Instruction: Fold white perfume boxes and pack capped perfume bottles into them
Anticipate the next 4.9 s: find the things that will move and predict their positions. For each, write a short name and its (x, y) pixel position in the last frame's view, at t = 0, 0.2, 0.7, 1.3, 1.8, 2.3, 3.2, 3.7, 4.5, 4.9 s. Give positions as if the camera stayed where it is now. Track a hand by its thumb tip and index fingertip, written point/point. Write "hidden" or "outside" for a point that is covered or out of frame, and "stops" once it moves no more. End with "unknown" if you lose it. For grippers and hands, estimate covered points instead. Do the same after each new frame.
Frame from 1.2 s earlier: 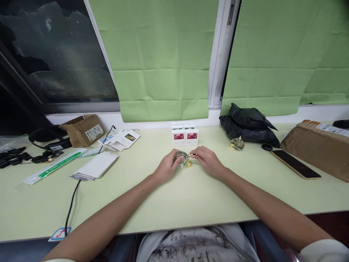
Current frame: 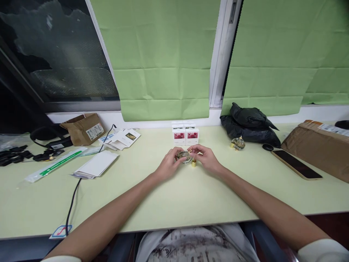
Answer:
round glass perfume bottle: (184, 157) (185, 157) (184, 155) (183, 155) (183, 155) (186, 156) (188, 156) (189, 156) (209, 147) (209, 146)
left hand: (185, 157)/(184, 153) (185, 156)/(183, 152) (182, 155)/(180, 152) (181, 155)/(180, 152) (182, 156)/(180, 152) (184, 157)/(185, 152) (186, 157)/(188, 152) (187, 158)/(189, 151) (177, 153)/(179, 145) (176, 152)/(177, 145)
right hand: (190, 154)/(189, 151) (191, 154)/(190, 150) (192, 167)/(194, 159) (195, 166)/(195, 160) (193, 163)/(192, 155) (191, 154)/(188, 145) (192, 152)/(190, 151) (191, 154)/(190, 151) (210, 142)/(210, 142) (212, 139)/(211, 137)

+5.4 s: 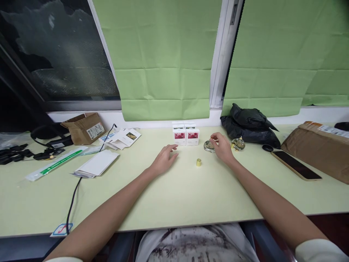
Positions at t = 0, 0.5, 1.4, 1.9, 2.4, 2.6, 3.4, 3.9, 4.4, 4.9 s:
small gold bottle cap: (198, 162) (198, 162) (206, 155) (207, 152) (208, 152) (208, 153) hidden hidden hidden hidden
white perfume box with gold picture: (128, 138) (128, 138) (128, 138) (128, 138) (128, 138) (128, 138) (128, 138) (128, 138) (139, 134) (152, 129)
left hand: (176, 154)/(178, 147) (172, 149)/(173, 144) (168, 149)/(169, 144) (168, 149)/(169, 145) (168, 149)/(169, 144) (169, 150)/(169, 145) (143, 147)/(135, 144) (137, 141)/(128, 141) unknown
right hand: (212, 139)/(211, 138) (209, 141)/(208, 141) (206, 152)/(205, 154) (210, 150)/(207, 151) (212, 149)/(210, 151) (215, 153)/(214, 154) (208, 152)/(211, 153) (198, 155)/(203, 161) (197, 157)/(203, 162) (194, 159)/(199, 162)

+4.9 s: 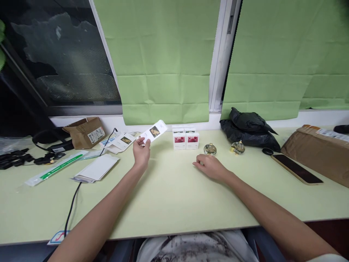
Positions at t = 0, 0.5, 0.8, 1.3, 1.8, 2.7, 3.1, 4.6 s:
white perfume box with gold picture: (152, 133) (191, 148) (188, 155) (185, 155) (185, 157) (187, 160) (186, 162) (183, 157)
left hand: (150, 139)/(145, 139) (184, 157)/(178, 150) (180, 153)/(177, 152) (183, 155)/(179, 151) (180, 156)/(178, 146) (183, 170)/(187, 160) (181, 169)/(187, 161) (183, 165)/(185, 159)
right hand: (195, 162)/(199, 166) (195, 154)/(192, 152) (195, 153)/(195, 157) (195, 155)/(196, 152) (192, 167)/(188, 157) (195, 168)/(188, 156) (196, 169)/(187, 159) (192, 164)/(188, 162)

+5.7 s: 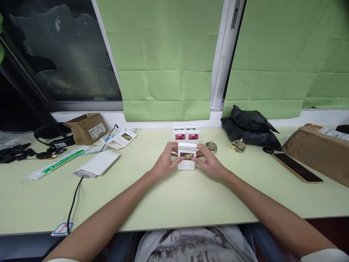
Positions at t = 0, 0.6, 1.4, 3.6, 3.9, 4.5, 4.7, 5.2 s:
white perfume box with gold picture: (187, 156) (186, 157) (187, 159) (171, 147) stops
white perfume box with gold picture: (124, 138) (124, 138) (124, 138) (125, 137) (124, 138) (138, 124) (155, 119) (197, 143)
left hand: (183, 157)/(181, 149) (182, 156)/(180, 150) (180, 154)/(182, 153) (133, 145)/(123, 142) (130, 141)/(125, 139) (136, 132)/(130, 129) (152, 133)/(148, 126) (185, 162)/(190, 154)
right hand: (194, 158)/(191, 148) (198, 150)/(194, 150) (196, 154)/(194, 157) (192, 165)/(189, 158) (192, 165)/(189, 158) (192, 166)/(188, 159) (192, 163)/(188, 158) (205, 143)/(200, 143)

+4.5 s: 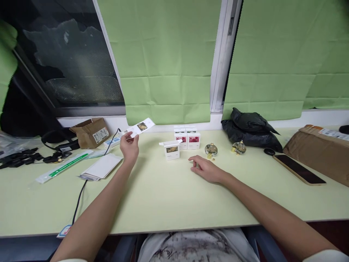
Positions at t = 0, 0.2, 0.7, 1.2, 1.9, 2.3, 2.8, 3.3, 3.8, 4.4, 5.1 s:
white perfume box with gold picture: (140, 128) (156, 124) (197, 145) (195, 157) (196, 167) (192, 164) (189, 162) (188, 162) (187, 159) stops
left hand: (138, 136)/(132, 133) (153, 136)/(149, 130) (186, 164)/(191, 156) (177, 159)/(185, 154) (189, 180)/(195, 162) (189, 175)/(192, 158) (181, 169)/(192, 159) (185, 169)/(192, 160) (188, 172)/(191, 159) (188, 169)/(191, 158) (187, 168)/(191, 159)
right hand: (193, 168)/(189, 161) (193, 165)/(189, 160) (205, 145)/(201, 145) (199, 150)/(202, 155) (197, 156)/(201, 155) (199, 158)/(196, 156) (195, 172)/(190, 159) (195, 169)/(192, 159) (195, 169)/(192, 161) (193, 170)/(194, 173) (194, 165)/(190, 163)

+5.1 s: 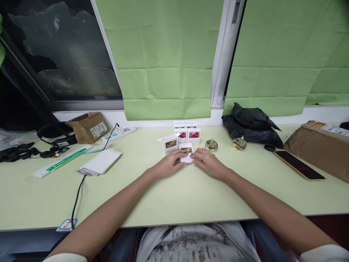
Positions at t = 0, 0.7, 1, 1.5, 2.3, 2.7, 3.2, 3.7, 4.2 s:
left hand: (187, 164)/(191, 154) (187, 160)/(182, 144) (189, 165)/(180, 139) (188, 162)/(180, 138) (185, 158)/(183, 145) (184, 155)/(185, 149) (178, 152)/(185, 149) (181, 152)/(186, 147) (185, 154)/(186, 151)
right hand: (193, 161)/(190, 159) (194, 156)/(195, 147) (196, 154)/(195, 145) (197, 156)/(196, 142) (202, 146)/(199, 146) (202, 146)/(200, 148) (198, 152)/(197, 148) (200, 149)/(197, 151) (196, 153)/(196, 154)

